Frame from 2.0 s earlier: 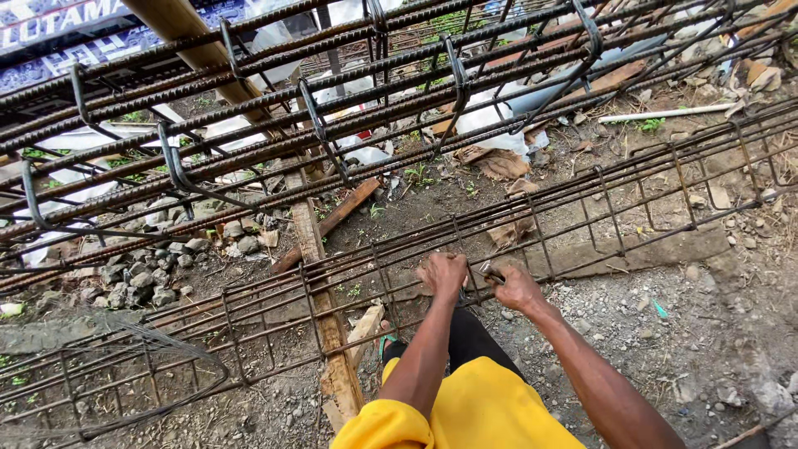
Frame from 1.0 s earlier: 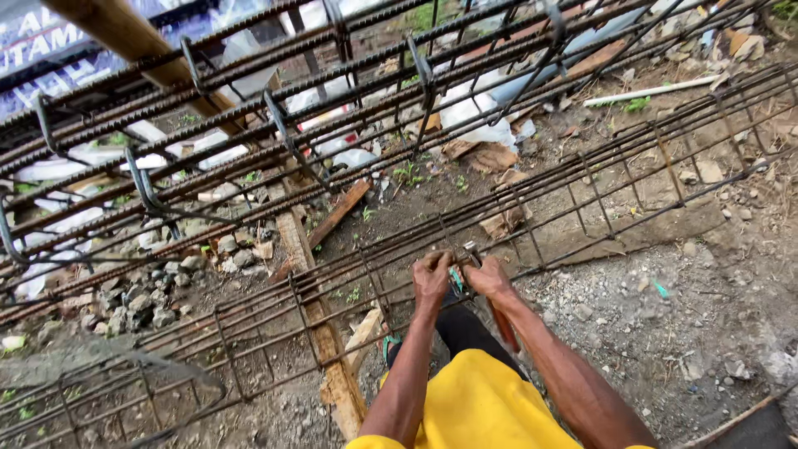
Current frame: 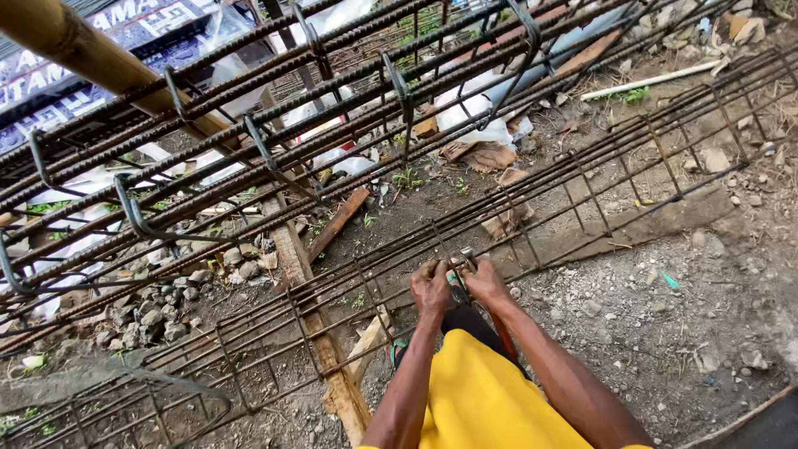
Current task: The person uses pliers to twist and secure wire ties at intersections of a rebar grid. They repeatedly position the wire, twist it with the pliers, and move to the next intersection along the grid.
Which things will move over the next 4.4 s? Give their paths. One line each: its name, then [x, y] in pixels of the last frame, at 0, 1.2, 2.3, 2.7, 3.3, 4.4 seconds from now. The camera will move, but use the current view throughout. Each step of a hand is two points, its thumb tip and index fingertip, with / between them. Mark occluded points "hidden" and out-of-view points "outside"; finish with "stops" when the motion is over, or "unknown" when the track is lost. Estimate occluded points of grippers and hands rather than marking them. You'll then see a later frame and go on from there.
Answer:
left hand: [445, 262]/[447, 265] [457, 259]/[447, 268] [452, 263]/[445, 281] [451, 256]/[452, 277] [451, 285]/[439, 289] [451, 287]/[448, 282]

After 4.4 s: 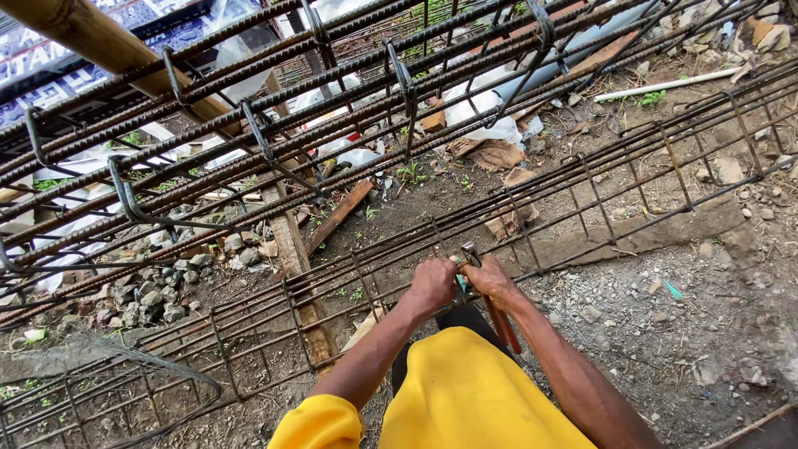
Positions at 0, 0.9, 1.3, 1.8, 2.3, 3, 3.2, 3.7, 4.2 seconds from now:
red-handled pliers: [491, 298] [497, 299] [489, 279] [513, 262] [516, 315] [503, 251] [523, 237] [500, 250] [530, 273]
left hand: [451, 285]/[448, 280] [452, 277]/[446, 262] [450, 294]/[456, 274] [460, 275]/[451, 262] [454, 277]/[452, 266] [483, 302]/[478, 302] [479, 307]/[482, 303] [509, 304]/[514, 303] [502, 271]/[499, 259]
right hand: [461, 269]/[463, 277] [467, 278]/[472, 280] [451, 290]/[445, 280] [468, 263]/[476, 261] [472, 277]/[480, 291] [510, 261]/[500, 253] [507, 253]/[512, 247] [500, 259]/[512, 255] [502, 282]/[524, 284]

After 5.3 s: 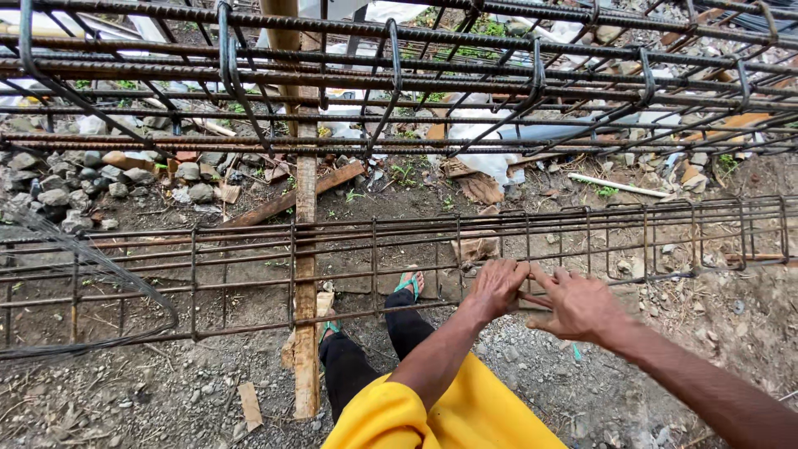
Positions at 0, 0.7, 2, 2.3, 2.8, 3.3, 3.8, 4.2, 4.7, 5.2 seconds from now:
red-handled pliers: [534, 297] [533, 298] [538, 283] [532, 294] [522, 313] [532, 286] [531, 282] [528, 276] [540, 293] [538, 290]
left hand: [527, 295]/[523, 275] [516, 300]/[525, 287] [522, 290]/[525, 268] [517, 295]/[512, 290] [505, 297]/[504, 297] [510, 287]/[514, 276] [511, 286]/[514, 272] [511, 279]/[511, 267] [521, 292]/[521, 281] [527, 294]/[528, 281]
right hand: [526, 324]/[532, 269] [527, 309]/[533, 301] [556, 309]/[565, 289] [545, 309]/[554, 306] [521, 338]/[529, 339] [549, 303]/[556, 279] [548, 306]/[560, 290] [553, 295]/[560, 276] [538, 306]/[555, 315] [556, 305]/[552, 284]

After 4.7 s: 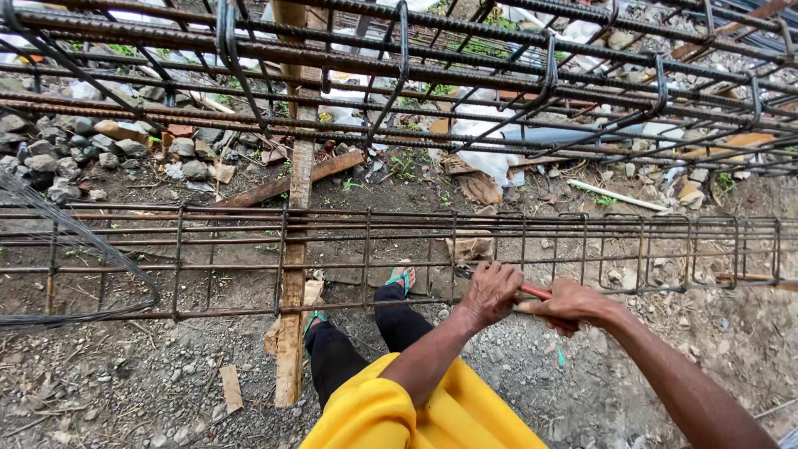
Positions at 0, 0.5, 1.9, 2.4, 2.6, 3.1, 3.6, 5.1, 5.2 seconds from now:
red-handled pliers: [532, 297] [530, 294] [433, 408] [422, 401] [420, 416] outside [401, 432] [458, 437] [450, 440]
left hand: [513, 295]/[514, 284] [519, 297]/[520, 284] [418, 426]/[417, 404] [415, 406]/[416, 384] [413, 416]/[413, 392] outside [395, 430]/[395, 424] outside outside
right hand: [529, 310]/[545, 320] [547, 310]/[545, 288] [463, 409]/[459, 394] [453, 419]/[450, 380] [458, 438]/[443, 395] outside outside/[404, 421] [444, 434]/[426, 429] [437, 433]/[419, 430]

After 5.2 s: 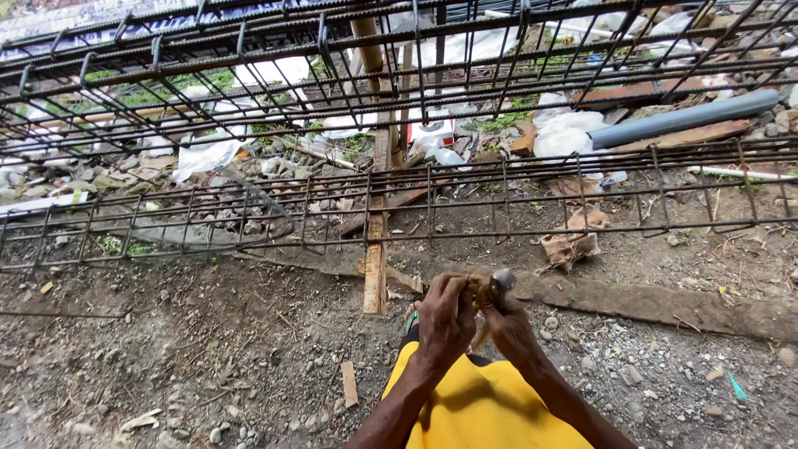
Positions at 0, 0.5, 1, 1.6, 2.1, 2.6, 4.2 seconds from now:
red-handled pliers: [494, 306] [553, 315] [495, 289] [534, 343] [542, 348] [433, 300] [370, 276]
thin piece of tie wire: [476, 282] [449, 282] [434, 277] [400, 278] hidden hidden hidden
left hand: [471, 287]/[470, 288] [429, 276]/[436, 280] [408, 259]/[420, 261] [374, 266]/[379, 264] [423, 258]/[428, 263] [382, 217]/[387, 218] [334, 197]/[343, 200]
right hand: [478, 294]/[466, 299] [596, 310]/[547, 307] [465, 282]/[473, 292] [500, 336]/[499, 350] [518, 348]/[507, 345] [425, 289]/[426, 298] [369, 273]/[360, 272]

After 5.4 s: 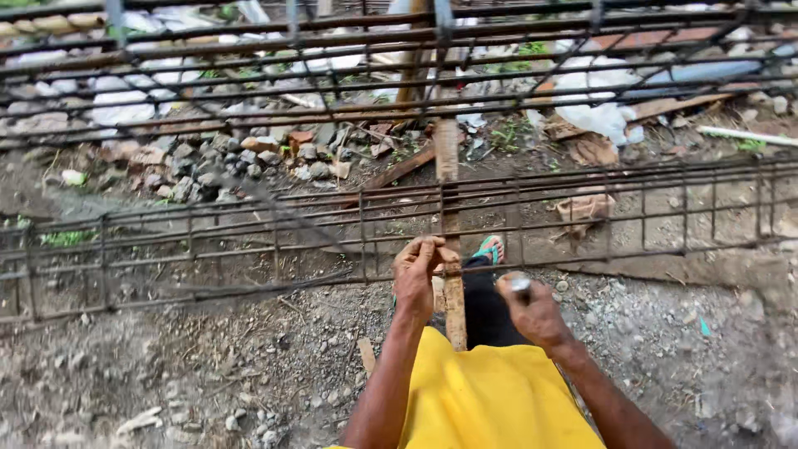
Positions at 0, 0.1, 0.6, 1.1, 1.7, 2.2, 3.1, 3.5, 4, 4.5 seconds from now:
red-handled pliers: [525, 297] [511, 323] [586, 319] [593, 292] [545, 257] [539, 284] [531, 280] [525, 283] [524, 279] [521, 277]
left hand: [435, 242]/[444, 243] [457, 235]/[466, 240] [501, 229]/[500, 232] [504, 224]/[499, 231] [502, 213]/[500, 212] [498, 210]/[501, 209] [519, 220]/[517, 216] [514, 222]/[512, 224] [510, 220]/[511, 224] [516, 231]/[516, 230]
right hand: [499, 296]/[496, 294] [495, 321]/[489, 309] [569, 314]/[567, 313] [562, 281]/[547, 262] [534, 252]/[529, 254] [525, 241]/[522, 248] [518, 240]/[517, 241] [514, 240]/[516, 239] [519, 242]/[520, 241] [516, 242]/[512, 242]

